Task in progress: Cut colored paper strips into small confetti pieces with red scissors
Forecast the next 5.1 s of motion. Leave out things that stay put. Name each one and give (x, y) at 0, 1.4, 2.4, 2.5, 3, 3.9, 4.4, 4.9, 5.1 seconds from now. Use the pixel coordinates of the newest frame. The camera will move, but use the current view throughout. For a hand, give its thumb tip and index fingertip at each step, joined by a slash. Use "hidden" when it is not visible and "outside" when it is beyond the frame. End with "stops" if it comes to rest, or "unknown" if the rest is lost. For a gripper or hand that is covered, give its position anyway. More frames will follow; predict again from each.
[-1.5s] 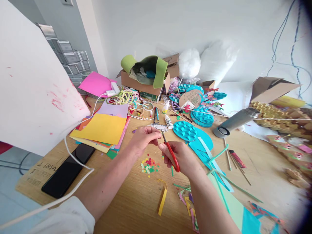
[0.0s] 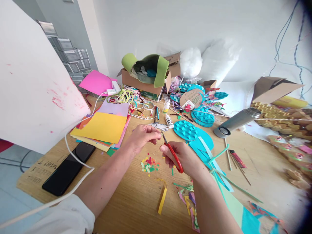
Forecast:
red-handled scissors: (172, 152) (180, 149) (225, 159) (225, 159) (223, 157) (234, 162) (237, 162) stops
left hand: (163, 136)/(161, 136) (162, 138)/(160, 138) (144, 162)/(142, 167) (144, 161)/(142, 165) (140, 162)/(143, 162) (160, 164)/(157, 152) (161, 161)/(160, 153) (160, 172)/(163, 165) (165, 181)/(167, 172)
right hand: (157, 148)/(166, 158) (164, 145)/(174, 157) (202, 147)/(205, 165) (202, 146)/(206, 166) (200, 145)/(206, 164) (209, 146)/(213, 167) (210, 149)/(212, 164) (210, 149)/(212, 167) (211, 151)/(213, 167)

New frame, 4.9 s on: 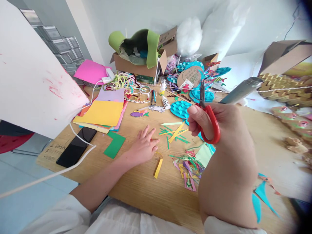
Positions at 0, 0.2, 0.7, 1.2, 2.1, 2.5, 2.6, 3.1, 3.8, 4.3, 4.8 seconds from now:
left hand: (156, 146)/(159, 141) (160, 153)/(162, 147) (158, 156)/(159, 148) (153, 148)/(153, 143) (153, 142)/(152, 140) (157, 141)/(155, 139) (155, 136)/(155, 136) (154, 135)/(153, 139) (156, 135)/(156, 140) (153, 137)/(150, 140) (155, 143)/(154, 142)

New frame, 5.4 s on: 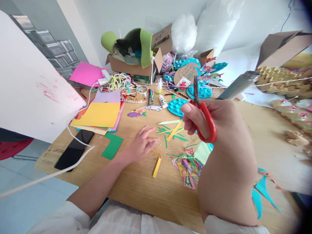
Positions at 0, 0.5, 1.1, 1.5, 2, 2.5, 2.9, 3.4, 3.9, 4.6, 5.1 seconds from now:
red-handled scissors: (203, 112) (200, 113) (202, 113) (202, 113) (200, 115) (201, 117) (196, 120) (160, 135) (159, 136) (154, 156) (148, 148)
wide yellow paper strip: (157, 167) (157, 167) (157, 167) (157, 167) (157, 167) (157, 165) (156, 163) (138, 134) (138, 130) (127, 121) (124, 121)
left hand: (154, 142)/(158, 140) (149, 144)/(149, 147) (161, 145)/(160, 147) (148, 146)/(154, 143) (138, 160)/(145, 154) (157, 172)/(148, 169) (151, 162)/(151, 165) (142, 136)/(141, 134) (145, 136)/(145, 135) (128, 122)/(128, 122) (128, 122)/(127, 122)
right hand: (175, 108)/(188, 125) (172, 109)/(185, 125) (174, 110)/(187, 126) (174, 108)/(186, 125) (173, 110)/(185, 127) (173, 111)/(187, 131) (167, 114)/(181, 131) (149, 135)/(148, 131) (145, 136)/(150, 134) (154, 154)/(150, 155) (149, 147)/(146, 148)

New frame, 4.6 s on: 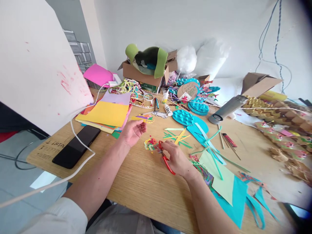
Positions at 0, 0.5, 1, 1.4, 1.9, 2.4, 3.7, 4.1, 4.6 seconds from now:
red-handled scissors: (165, 158) (157, 150) (155, 150) (166, 152) (156, 151) (162, 151) (173, 157) (157, 154) (162, 157)
wide yellow paper strip: (142, 120) (139, 120) (139, 119) (138, 119) (137, 119) (136, 119) (138, 119) (140, 121) (142, 127)
left hand: (143, 122)/(143, 121) (143, 121)/(142, 121) (142, 121)/(141, 121) (142, 121)/(141, 121) (142, 121)/(141, 122) (141, 121)/(140, 121) (142, 122)/(142, 122) (144, 124)/(144, 124) (146, 130)/(146, 132)
right hand: (165, 156)/(161, 156) (157, 150)/(155, 150) (158, 151)/(155, 151) (161, 148)/(160, 148) (159, 151)/(156, 152) (159, 149)/(159, 151) (163, 155)/(165, 156) (158, 151)/(158, 154) (162, 155)/(161, 157)

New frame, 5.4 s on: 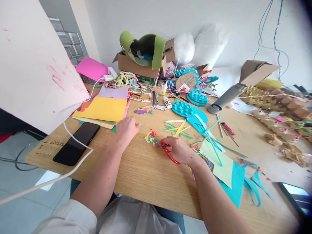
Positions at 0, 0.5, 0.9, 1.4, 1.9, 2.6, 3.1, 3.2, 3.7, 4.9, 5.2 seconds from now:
red-handled scissors: (167, 151) (173, 147) (173, 146) (175, 143) (174, 144) (173, 143) (167, 164) (168, 164) (167, 167) (164, 167) (164, 167)
left hand: (139, 124)/(135, 125) (140, 136)/(141, 135) (137, 132)/(142, 135) (155, 142)/(153, 144) (156, 144)/(153, 143) (151, 139)/(150, 141) (151, 140)/(153, 142) (151, 140)/(153, 142) (151, 138)/(152, 140) (146, 125)/(146, 127) (146, 125)/(147, 127)
right hand: (168, 148)/(167, 152) (170, 145)/(166, 146) (171, 144)/(166, 145) (172, 142)/(168, 142) (172, 142)/(168, 142) (171, 142)/(167, 143) (166, 165)/(167, 159) (165, 164)/(167, 159) (169, 164)/(170, 167) (154, 140)/(154, 143) (156, 139)/(155, 141)

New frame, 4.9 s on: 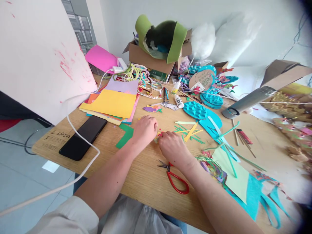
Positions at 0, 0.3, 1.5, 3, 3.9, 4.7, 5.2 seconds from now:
right hand: (163, 141)/(162, 144) (165, 141)/(164, 142) (165, 137)/(161, 138) (164, 140)/(163, 142) stops

